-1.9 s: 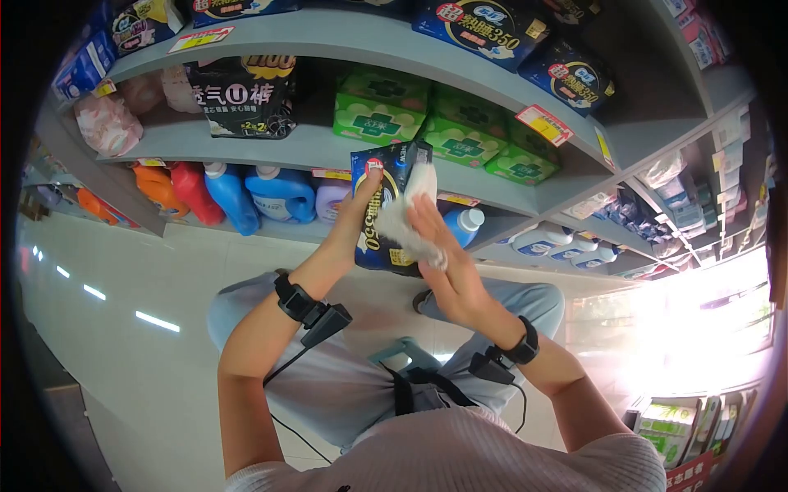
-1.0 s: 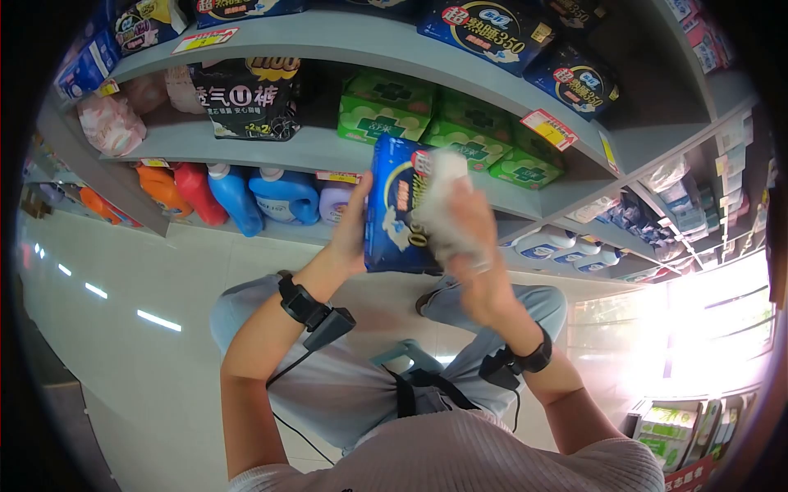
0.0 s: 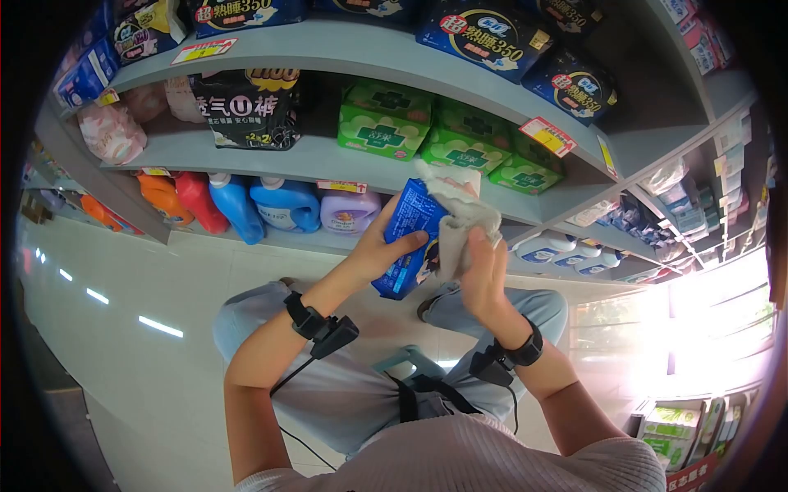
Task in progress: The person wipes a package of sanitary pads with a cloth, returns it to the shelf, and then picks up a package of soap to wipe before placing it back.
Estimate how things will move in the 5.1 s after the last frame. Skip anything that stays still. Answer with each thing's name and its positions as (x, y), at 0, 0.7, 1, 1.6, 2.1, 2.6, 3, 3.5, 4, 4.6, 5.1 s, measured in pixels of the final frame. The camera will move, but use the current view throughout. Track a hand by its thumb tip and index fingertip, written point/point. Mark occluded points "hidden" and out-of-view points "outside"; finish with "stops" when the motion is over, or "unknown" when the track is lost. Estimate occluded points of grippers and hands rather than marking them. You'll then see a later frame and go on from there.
white cloth: (463, 215) (480, 197) (462, 220) (475, 198) (423, 186) (424, 223) (400, 237) (421, 201) (457, 189) (493, 206) (551, 231)
black and blue sanitary pad pack: (412, 237) (422, 237) (410, 240) (422, 246) (404, 239) (390, 202) (404, 197) (387, 230) (407, 232) (415, 252) (342, 82)
left hand: (428, 238)/(418, 194) (433, 252)/(430, 190) (424, 248)/(415, 193) (406, 210)/(413, 191) (399, 206)/(408, 203) (340, 168)/(389, 170) (368, 191)/(403, 205) (371, 211)/(396, 209) (400, 229)/(417, 211) (415, 263)/(424, 218) (314, 50)/(347, 43)
right hand: (479, 223)/(459, 193) (504, 192)/(481, 199) (486, 220)/(452, 195) (470, 205)/(469, 182) (437, 225)/(434, 188) (432, 258)/(423, 216) (397, 297)/(367, 260) (405, 251)/(390, 192) (455, 192)/(453, 170) (497, 195)/(493, 188) (565, 220)/(551, 211)

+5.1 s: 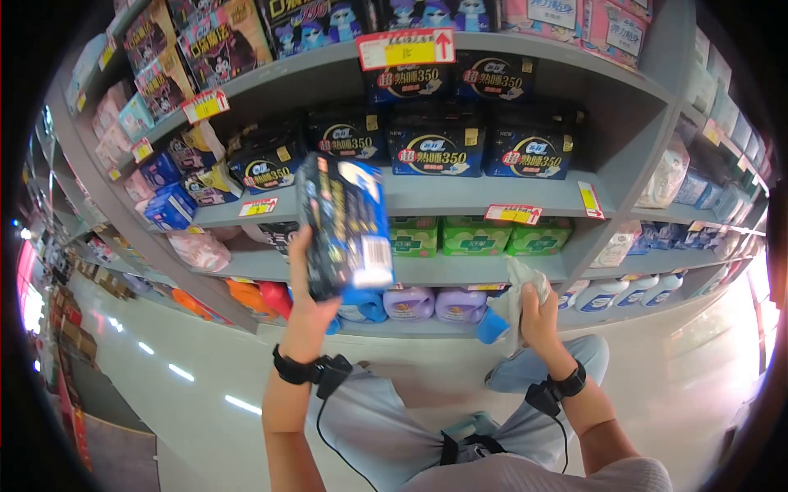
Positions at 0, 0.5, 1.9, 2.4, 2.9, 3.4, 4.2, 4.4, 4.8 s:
white cloth: (520, 295) (551, 312) (533, 326) (527, 325) (548, 330) (597, 322) (527, 334) (510, 334) (474, 288)
black and blue sanitary pad pack: (345, 226) (337, 168) (338, 154) stops
black and blue sanitary pad pack: (410, 80) (410, 80) (410, 80) (410, 80) (410, 80) (411, 82) (381, 252) (430, 304) (442, 302)
left hand: (305, 235)/(326, 218) (328, 141)/(320, 153) (259, 197)/(230, 181) (263, 196)/(250, 166) (366, 108)/(344, 92) (404, 81)/(393, 78) (363, 274)/(350, 248) (414, 315)/(402, 286) (433, 312)/(426, 282)
right hand: (528, 283)/(519, 278) (560, 300)/(548, 295) (541, 313)/(531, 308) (533, 316)/(524, 310) (558, 320)/(547, 312) (605, 313)/(595, 306) (549, 321)/(529, 314) (543, 311)/(523, 306) (479, 288)/(481, 267)

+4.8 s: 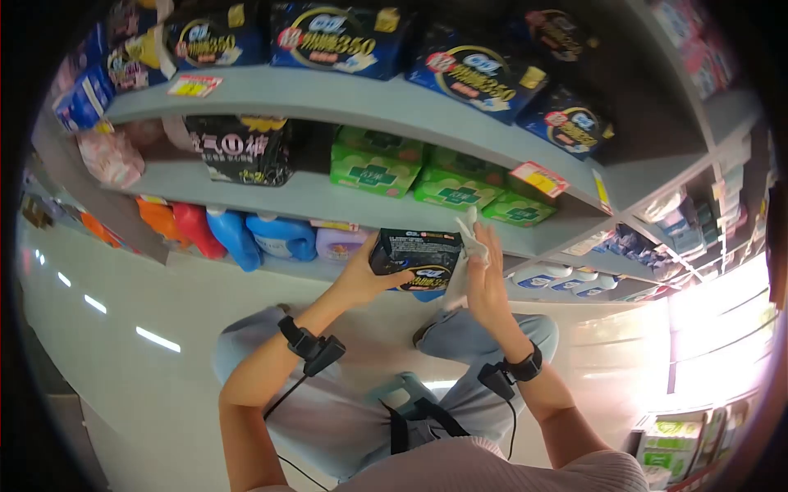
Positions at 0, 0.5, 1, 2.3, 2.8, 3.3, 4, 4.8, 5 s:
white cloth: (467, 252) (399, 251) (439, 255) (438, 253) (461, 277) (426, 278) (384, 279) (415, 274) (408, 280)
black and blue sanitary pad pack: (419, 261) (371, 277) (392, 270) (392, 266) (412, 271) (392, 255) (371, 271) (382, 305) (380, 311)
left hand: (412, 275)/(402, 233) (388, 294)/(383, 255) (397, 292)/(385, 259) (372, 248)/(388, 247) (373, 249)/(393, 250) (376, 241)/(398, 255) (362, 247)/(393, 254) (397, 292)/(403, 267) (400, 298)/(402, 265)
right hand: (477, 255)/(476, 228) (374, 283)/(366, 241) (423, 282)/(420, 241) (416, 282)/(426, 236) (474, 248)/(456, 254) (413, 292)/(433, 253) (384, 311)/(375, 260) (418, 286)/(417, 258) (420, 296)/(413, 260)

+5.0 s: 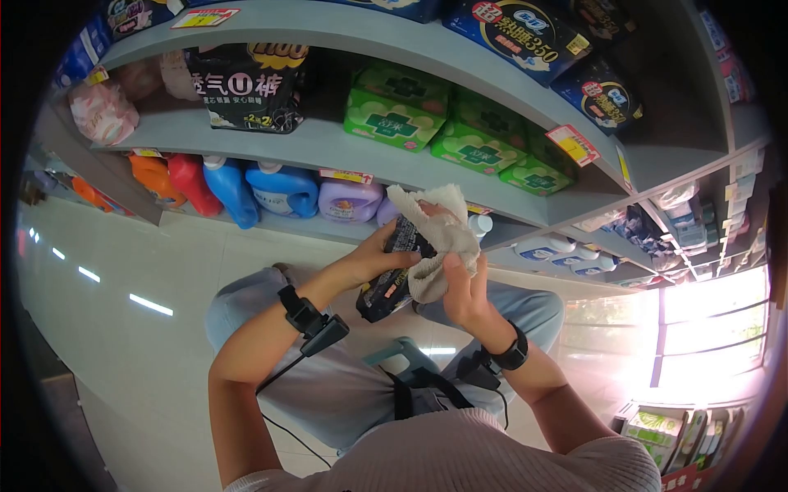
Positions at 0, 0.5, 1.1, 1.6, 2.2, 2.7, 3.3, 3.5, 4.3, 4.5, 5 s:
white cloth: (437, 236) (460, 229) (436, 235) (390, 265) (468, 256) (484, 272) (510, 238) (538, 267) (574, 281) (575, 286) (602, 297)
black and blue sanitary pad pack: (394, 271) (407, 268) (392, 271) (390, 214) (424, 219) (436, 214) (425, 82) outside outside outside outside
left hand: (420, 257)/(421, 222) (425, 269)/(425, 220) (422, 272)/(419, 212) (369, 193)/(422, 202) (357, 197)/(410, 185) (404, 234)/(376, 172) (342, 77)/(289, 38) unknown
right hand: (450, 254)/(443, 214) (469, 225)/(458, 220) (445, 271)/(426, 223) (377, 326)/(372, 265) (428, 293)/(461, 220) (471, 263)/(478, 230) (530, 233)/(525, 217) (558, 256)/(550, 241) (592, 273)/(581, 259) (591, 279)/(580, 261) (614, 292)/(604, 277)

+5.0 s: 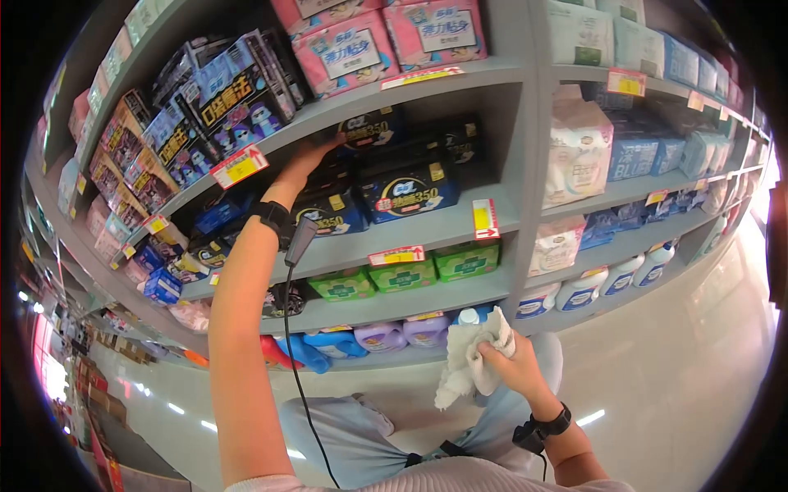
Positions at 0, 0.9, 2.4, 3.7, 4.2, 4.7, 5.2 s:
white cloth: (473, 357) (467, 363) (337, 360) (344, 370) (360, 342) (352, 350) (363, 337)
black and blue sanitary pad pack: (369, 129) (344, 144) (363, 329) (377, 334) (367, 339) (373, 340) (362, 350)
left hand: (346, 137)/(328, 122) (319, 138)/(318, 133) (340, 344)/(356, 341) (351, 362)/(351, 340) (353, 362)/(342, 340) (353, 364)/(347, 342) (348, 366)/(338, 345)
right hand: (481, 348)/(483, 336) (480, 352)/(481, 344) (344, 386)/(329, 359) (348, 397)/(331, 366) (367, 362)/(355, 333) (356, 372)/(343, 343) (370, 360)/(353, 331)

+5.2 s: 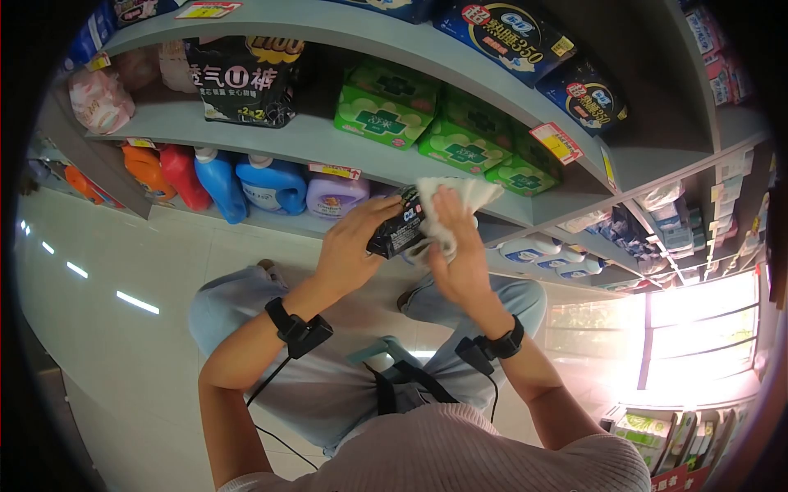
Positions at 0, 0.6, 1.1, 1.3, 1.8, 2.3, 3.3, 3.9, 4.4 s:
white cloth: (451, 212) (475, 233) (452, 248) (452, 244) (440, 236) (388, 279) (419, 233) (405, 225) (386, 240)
black and blue sanitary pad pack: (409, 224) (417, 227) (418, 232) (414, 228) (408, 225) (389, 212) (375, 230) (355, 208) hidden
left hand: (386, 244)/(398, 208) (396, 230)/(388, 205) (411, 267)/(414, 199) (401, 268)/(411, 201) (410, 245)/(395, 201) (361, 196)/(406, 208) (367, 222)/(404, 231) (348, 195)/(394, 198) (371, 225)/(404, 228)
right hand: (440, 248)/(441, 196) (492, 214)/(472, 206) (463, 216)/(456, 211) (477, 209)/(451, 213) (461, 227)/(443, 209) (386, 305)/(383, 248) (471, 210)/(447, 199) (481, 199)/(455, 189) (437, 201)/(439, 167)

